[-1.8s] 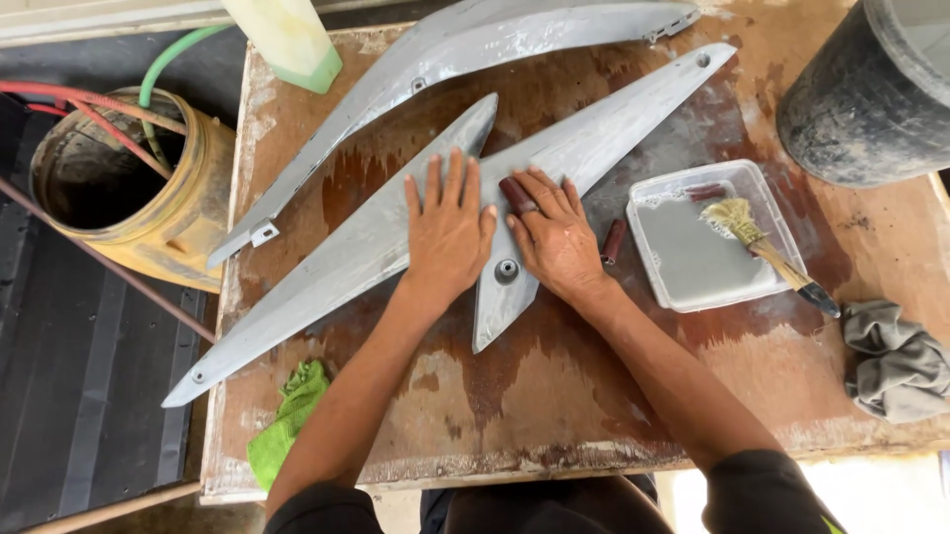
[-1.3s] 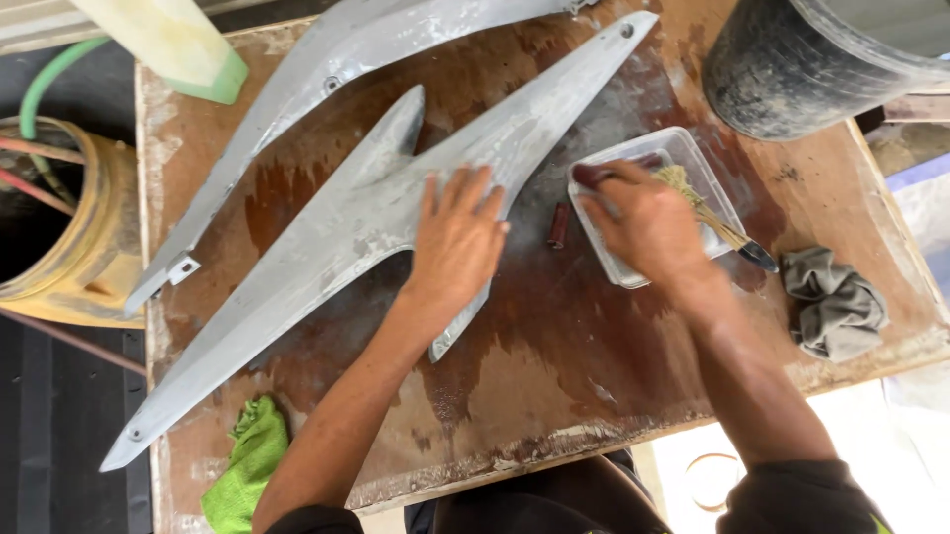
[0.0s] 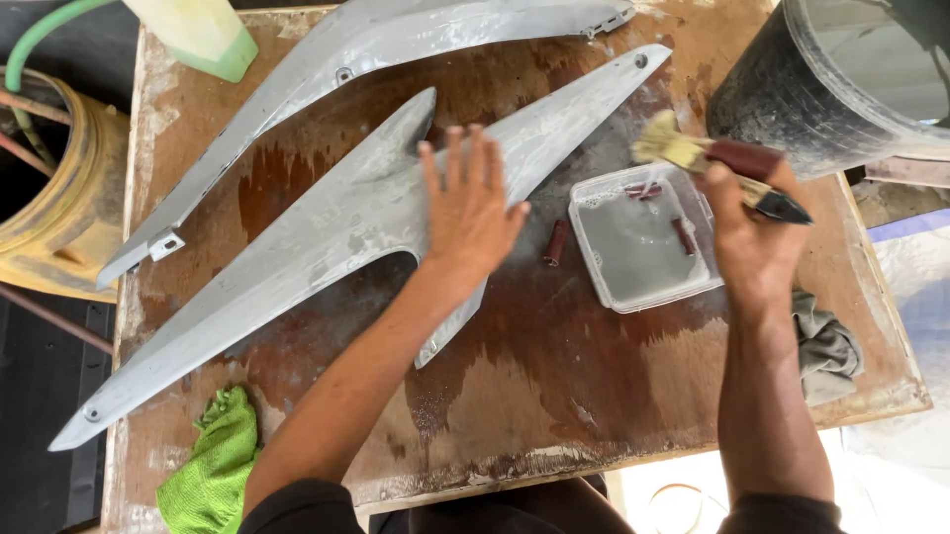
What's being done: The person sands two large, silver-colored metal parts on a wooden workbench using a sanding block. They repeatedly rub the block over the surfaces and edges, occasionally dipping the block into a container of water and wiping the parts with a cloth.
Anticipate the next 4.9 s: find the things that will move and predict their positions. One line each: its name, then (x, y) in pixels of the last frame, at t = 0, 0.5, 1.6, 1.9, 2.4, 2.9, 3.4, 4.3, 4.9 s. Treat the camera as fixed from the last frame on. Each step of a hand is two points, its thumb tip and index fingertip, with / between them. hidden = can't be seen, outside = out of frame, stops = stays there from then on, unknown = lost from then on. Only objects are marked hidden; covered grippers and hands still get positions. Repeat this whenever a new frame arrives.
long grey forked fairing panel: (398, 214) (407, 210) (406, 211) (387, 224) (373, 239) (367, 244) (365, 243) (365, 244) (362, 236)
wooden-handled paintbrush: (715, 166) (665, 76) (684, 147) (696, 220) (720, 243) stops
maroon sandpaper roll: (742, 159) (683, 65) (694, 127) (708, 200) (799, 258) (635, 284) (534, 237) (465, 239) (502, 193)
left hand: (527, 199)/(489, 134) (507, 219)/(455, 145) (510, 231)/(462, 145) (488, 249)/(446, 158) (479, 243)/(438, 172) (479, 226)/(451, 162) (443, 191)/(434, 170) (436, 187)/(431, 160) (368, 191)/(334, 156)
right hand: (705, 176)/(722, 151) (649, 81)/(661, 64) (668, 156)/(669, 134) (695, 216)/(708, 167) (769, 269)/(776, 266) (612, 305)/(633, 315) (525, 260)/(527, 254) (454, 289)/(454, 227) (478, 232)/(493, 181)

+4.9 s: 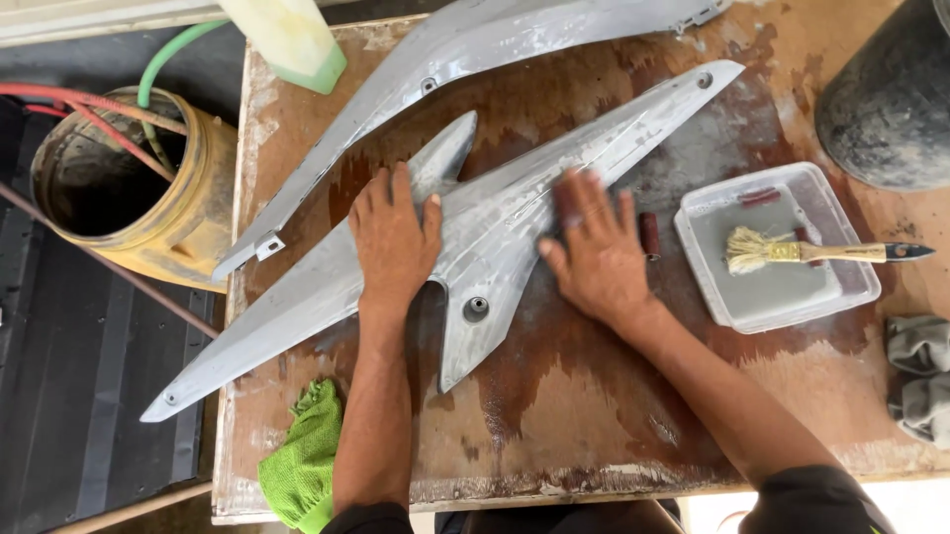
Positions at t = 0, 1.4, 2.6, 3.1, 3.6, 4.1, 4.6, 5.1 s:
long grey forked fairing panel: (427, 242) (434, 241) (443, 228) (421, 258) (422, 256) (424, 260) (428, 265) (430, 266)
maroon sandpaper roll: (568, 199) (522, 215) (536, 210) (534, 227) (614, 151) (597, 166) (634, 146) (653, 138)
left hand: (434, 200)/(403, 166) (437, 195)/(412, 166) (535, 269)/(506, 171) (518, 237)/(476, 183) (518, 230)/(480, 177) (519, 234)/(484, 180) (521, 241)/(486, 187) (524, 245)/(490, 188)
right hand: (543, 239)/(560, 187) (512, 239)/(508, 207) (538, 235)/(526, 203) (533, 252)/(522, 222) (588, 179)/(608, 133) (570, 199)/(590, 150) (604, 170)/(630, 122) (619, 162)/(653, 116)

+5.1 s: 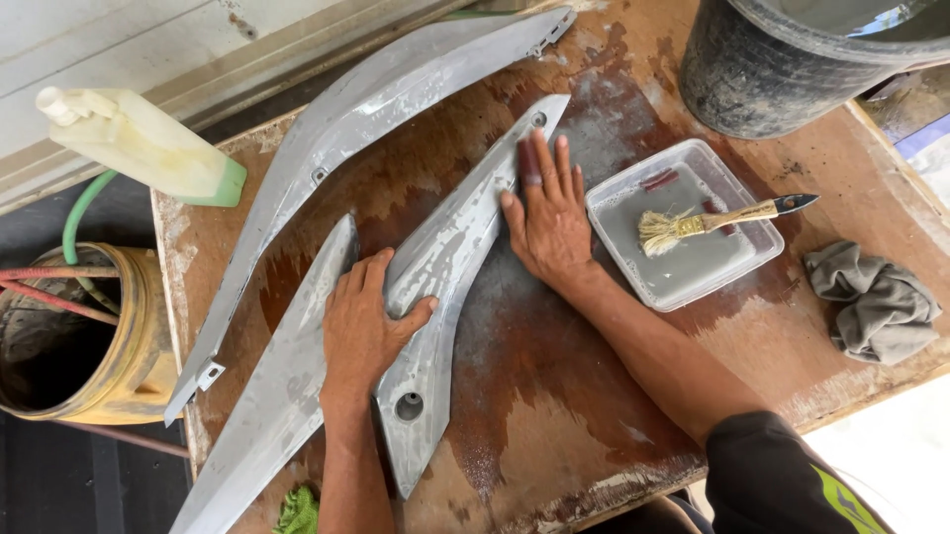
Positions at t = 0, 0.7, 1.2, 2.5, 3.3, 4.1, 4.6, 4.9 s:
long grey forked fairing panel: (352, 349) (352, 349) (353, 349) (343, 352) (343, 352) (347, 349) (342, 347) (317, 362)
maroon sandpaper roll: (528, 162) (519, 170) (505, 183) (477, 218) (498, 219) (506, 198) (469, 253) (430, 301)
left hand: (438, 300)/(392, 253) (438, 301)/(393, 255) (436, 300)/(392, 256) (390, 291)/(381, 256) (388, 288)/(380, 256) (389, 289)/(381, 254) (380, 287)/(378, 252) (334, 284)/(340, 256)
right hand: (505, 193)/(522, 142) (503, 202)/(510, 152) (501, 206)/(493, 165) (463, 254)/(466, 203) (489, 253)/(488, 204) (497, 231)/(494, 185) (463, 291)/(455, 239) (434, 344)/(414, 288)

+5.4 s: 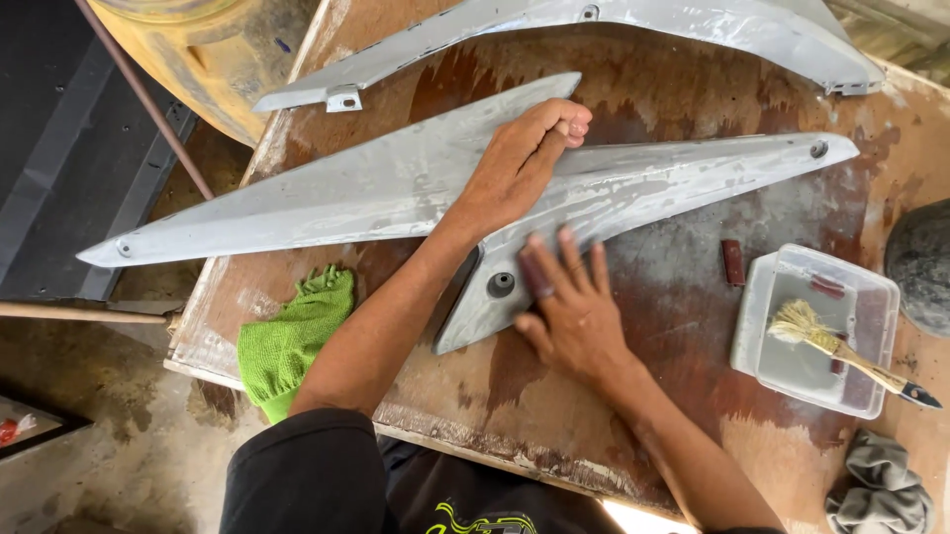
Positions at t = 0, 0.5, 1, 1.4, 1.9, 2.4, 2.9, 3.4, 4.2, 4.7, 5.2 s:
long grey forked fairing panel: (478, 193) (475, 196) (472, 201) (472, 201) (473, 200) (473, 203) (481, 199) (486, 198) (494, 194) (498, 194) (501, 191)
maroon sandpaper roll: (534, 273) (527, 270) (553, 225) (544, 223) (549, 212) (572, 203) (579, 213) (605, 218) (665, 202) (748, 180) (715, 186)
left hand: (564, 127)/(587, 126) (549, 110)/(579, 109) (538, 111)/(570, 108) (534, 106)/(566, 105) (533, 104)/(564, 105) (535, 104)/(566, 101) (558, 120)/(583, 116) (588, 156)/(598, 140) (592, 190)/(606, 150) (600, 194)/(608, 149) (601, 202)/(610, 146)
right hand: (519, 321)/(526, 247) (515, 310)/(514, 246) (530, 268)/(552, 201) (525, 263)/(544, 199) (524, 250)/(551, 193) (548, 234)/(568, 182) (551, 248)/(575, 192) (570, 257)/(598, 196) (626, 237)/(662, 179) (713, 201)/(751, 154) (681, 207)/(712, 161)

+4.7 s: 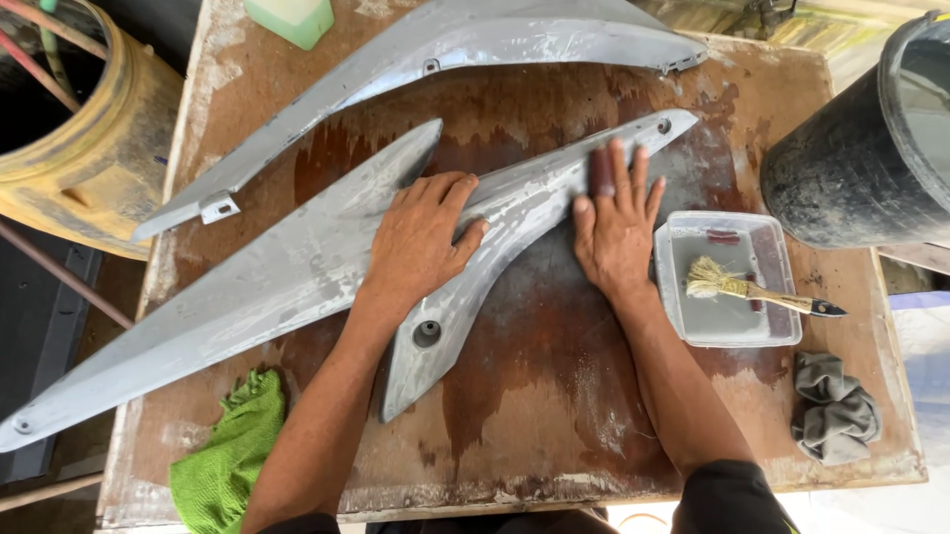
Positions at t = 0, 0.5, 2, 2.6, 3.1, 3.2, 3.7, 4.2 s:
maroon sandpaper roll: (601, 172) (577, 184) (648, 144) (621, 164) (585, 185) (569, 195) (592, 185) (592, 184)
left hand: (479, 224)/(472, 181) (482, 231)/(473, 178) (484, 216)/(473, 175) (482, 216)/(471, 176) (477, 211)/(473, 176) (475, 209)/(472, 177) (474, 212)/(473, 176) (513, 258)/(497, 161)
right hand: (580, 198)/(596, 149) (556, 210)/(568, 163) (619, 164)/(651, 127) (591, 186)/(620, 147) (558, 213)/(580, 164) (544, 226)/(561, 175) (566, 211)/(587, 165) (566, 211)/(587, 165)

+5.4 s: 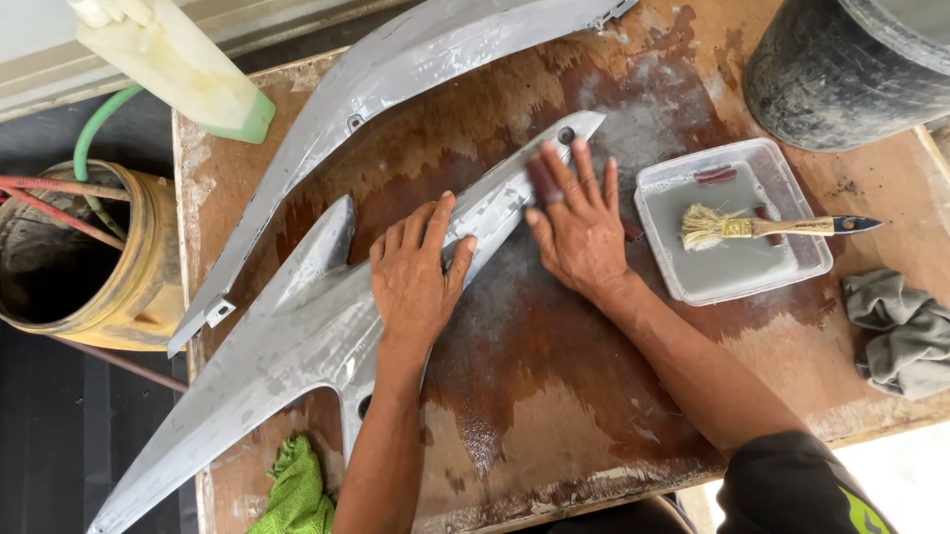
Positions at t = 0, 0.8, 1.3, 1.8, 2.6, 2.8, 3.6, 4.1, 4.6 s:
maroon sandpaper roll: (545, 181) (572, 160) (578, 163) (596, 140) (601, 132) (594, 138) (587, 138) (567, 148) (571, 135)
right hand: (528, 209)/(533, 160) (550, 191)/(563, 138) (549, 194)/(573, 138) (569, 170)/(594, 119) (570, 164)/(592, 114) (568, 166)/(591, 115) (572, 163)/(580, 118) (562, 166)/(556, 133) (568, 156)/(564, 152)

